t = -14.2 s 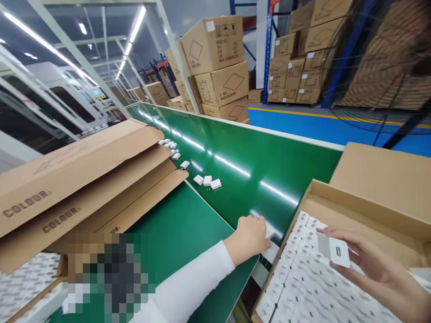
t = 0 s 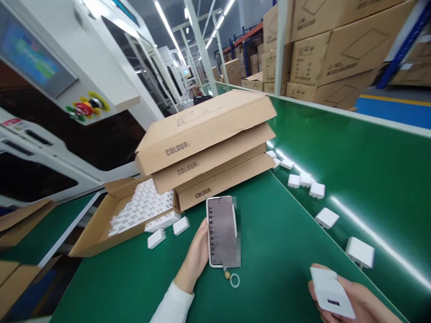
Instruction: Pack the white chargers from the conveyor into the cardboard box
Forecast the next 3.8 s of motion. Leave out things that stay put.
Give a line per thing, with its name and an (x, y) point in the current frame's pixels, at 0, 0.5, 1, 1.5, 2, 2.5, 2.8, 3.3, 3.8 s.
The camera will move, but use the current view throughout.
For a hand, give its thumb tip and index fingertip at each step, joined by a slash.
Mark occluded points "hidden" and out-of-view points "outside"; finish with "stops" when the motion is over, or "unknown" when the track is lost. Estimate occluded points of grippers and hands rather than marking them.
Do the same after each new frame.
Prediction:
smartphone with ring charm: (222, 231) (234, 233) (276, 237) stops
white USB charger pair: (311, 185) (311, 185) (311, 185) (311, 185) (311, 185) (311, 185) (311, 185) (311, 185) (336, 230)
left hand: (209, 223)/(215, 214) (231, 210)/(228, 202) (420, 292)/(412, 274) (368, 256)/(371, 239) unknown

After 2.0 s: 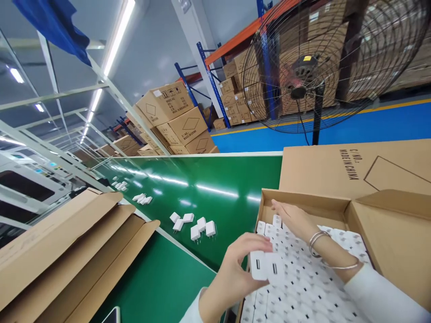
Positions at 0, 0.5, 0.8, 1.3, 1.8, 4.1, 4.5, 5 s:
white USB charger pair: (206, 226) (206, 226) (206, 226) (206, 226) (230, 236) (289, 272) (314, 210) hidden
white USB charger pair: hidden hidden hidden hidden hidden (299, 249) (337, 207) (320, 218)
left hand: (276, 277)/(275, 245) (274, 211)/(277, 207) (275, 219)/(273, 210) (282, 222)/(281, 217) (223, 224)/(226, 219) (272, 280)/(266, 234) (311, 213)/(309, 203) (277, 210)/(278, 210)
right hand: (275, 200)/(272, 211) (291, 189)/(283, 202) (289, 190)/(281, 204) (284, 194)/(281, 210) (276, 203)/(274, 207) (308, 223)/(290, 223) (328, 211)/(329, 201) (353, 220)/(332, 213)

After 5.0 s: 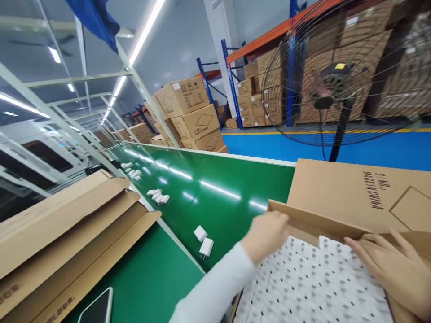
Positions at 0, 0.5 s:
left hand: (283, 228)/(284, 228) (205, 245)/(201, 237)
right hand: (371, 256)/(344, 241) (357, 253)/(349, 246)

